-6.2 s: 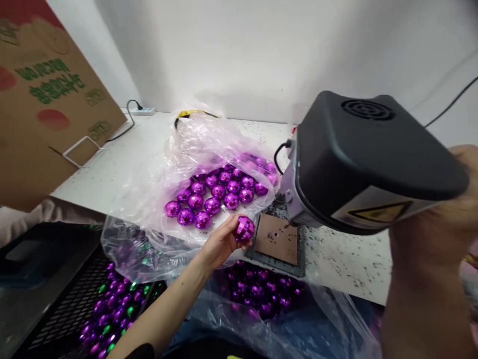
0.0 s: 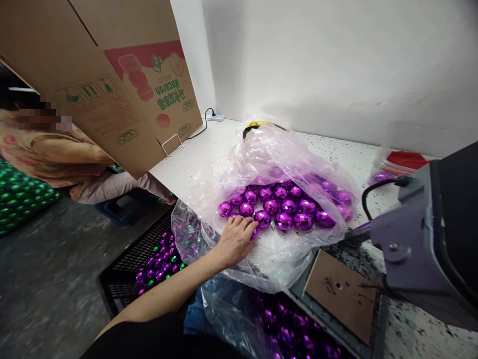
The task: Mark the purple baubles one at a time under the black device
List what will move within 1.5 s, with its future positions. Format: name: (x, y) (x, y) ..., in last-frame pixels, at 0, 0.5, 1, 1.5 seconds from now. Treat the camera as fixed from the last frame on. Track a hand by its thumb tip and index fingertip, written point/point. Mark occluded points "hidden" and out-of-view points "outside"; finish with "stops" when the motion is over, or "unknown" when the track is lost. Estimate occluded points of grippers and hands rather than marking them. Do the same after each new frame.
shiny purple bauble: (252, 230) (256, 234) (305, 265) (316, 266)
left hand: (253, 241)/(260, 225) (251, 222)/(261, 222) (301, 248)/(310, 251) (314, 250)/(321, 252)

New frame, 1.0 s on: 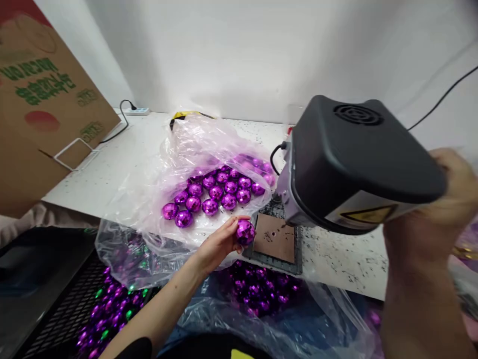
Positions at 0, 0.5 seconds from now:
left hand: (238, 221)/(248, 220) (248, 218)/(256, 217)

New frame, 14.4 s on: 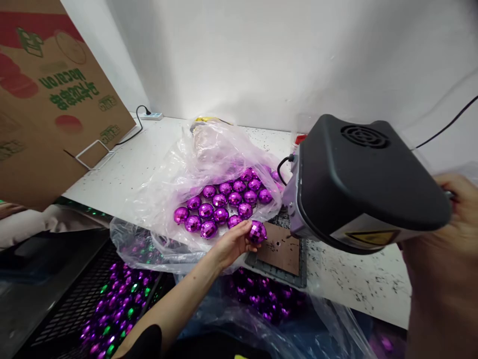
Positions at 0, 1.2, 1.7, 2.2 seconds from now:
shiny purple bauble: (257, 232) (282, 244) stops
red-handled press lever: hidden (444, 203) (454, 255) (403, 301)
left hand: (254, 224)/(258, 227) (290, 250)/(287, 231) stops

